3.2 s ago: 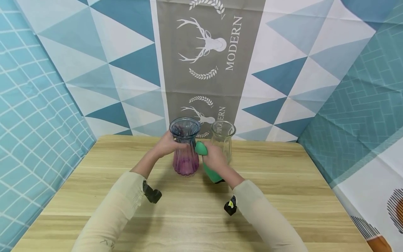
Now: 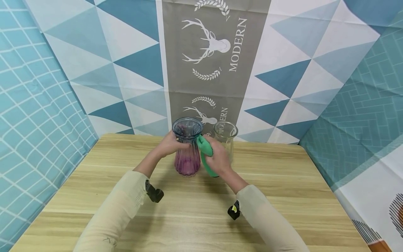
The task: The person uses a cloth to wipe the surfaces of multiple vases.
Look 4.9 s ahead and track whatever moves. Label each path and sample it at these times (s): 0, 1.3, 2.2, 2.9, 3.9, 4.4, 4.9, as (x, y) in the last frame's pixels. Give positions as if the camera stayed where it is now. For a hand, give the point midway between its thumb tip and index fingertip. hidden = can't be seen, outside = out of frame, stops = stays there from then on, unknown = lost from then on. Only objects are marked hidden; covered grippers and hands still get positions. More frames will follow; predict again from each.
green cleaning cloth: (206, 153) (212, 169) (208, 151) (205, 155) (211, 173) (212, 173) (211, 162)
right hand: (201, 144) (203, 168) (202, 141) (198, 146) (202, 166) (203, 164) (203, 150)

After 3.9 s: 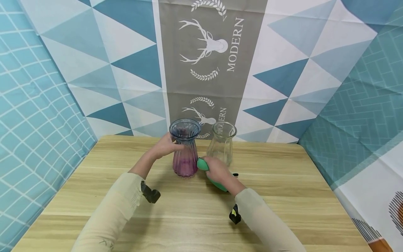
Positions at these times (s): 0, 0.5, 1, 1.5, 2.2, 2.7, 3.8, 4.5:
green cleaning cloth: (210, 174) (211, 173) (210, 162) (206, 150) (204, 156) (207, 165) (209, 173) (205, 154)
right hand: (201, 167) (202, 164) (202, 150) (200, 139) (197, 146) (199, 156) (200, 165) (200, 145)

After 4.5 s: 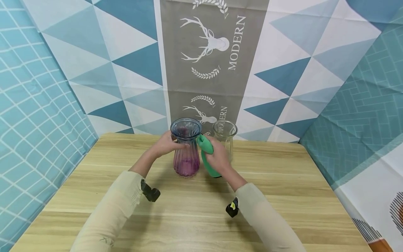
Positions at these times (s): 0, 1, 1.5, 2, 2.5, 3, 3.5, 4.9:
green cleaning cloth: (206, 153) (204, 153) (205, 157) (204, 160) (208, 164) (207, 159) (204, 150) (208, 166)
right hand: (201, 143) (198, 142) (198, 149) (199, 157) (200, 162) (201, 155) (199, 143) (200, 164)

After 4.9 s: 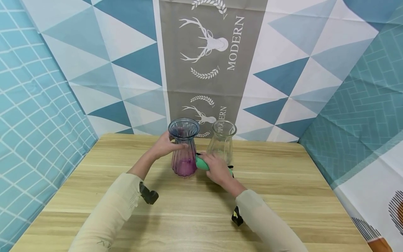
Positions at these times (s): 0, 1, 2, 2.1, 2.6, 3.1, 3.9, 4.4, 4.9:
green cleaning cloth: (208, 166) (211, 165) (202, 149) (202, 149) (201, 153) (204, 162) (210, 170) (206, 153) (202, 148)
right hand: (200, 163) (203, 163) (196, 144) (195, 145) (195, 150) (198, 159) (199, 168) (200, 150) (196, 145)

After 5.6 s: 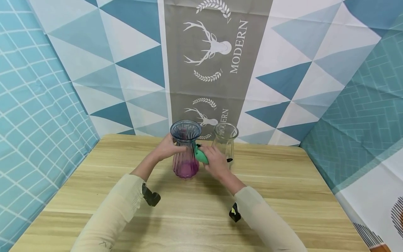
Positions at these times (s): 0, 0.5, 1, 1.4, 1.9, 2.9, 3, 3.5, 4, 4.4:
green cleaning cloth: (203, 158) (208, 165) (211, 170) (212, 168) (208, 157) (205, 157) (205, 159) (208, 167) (212, 170) (212, 169)
right hand: (198, 155) (200, 163) (200, 169) (202, 166) (201, 151) (198, 151) (199, 154) (201, 163) (201, 169) (203, 165)

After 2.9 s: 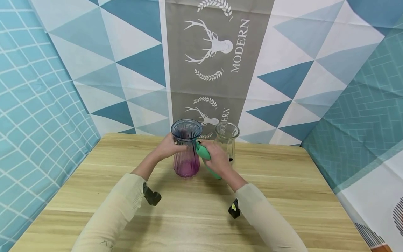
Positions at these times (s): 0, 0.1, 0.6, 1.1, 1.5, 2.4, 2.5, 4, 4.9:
green cleaning cloth: (206, 157) (206, 158) (209, 167) (213, 170) (213, 168) (210, 151) (210, 150) (208, 167) (210, 159)
right hand: (199, 151) (199, 153) (201, 163) (201, 168) (204, 165) (204, 142) (203, 141) (200, 160) (203, 150)

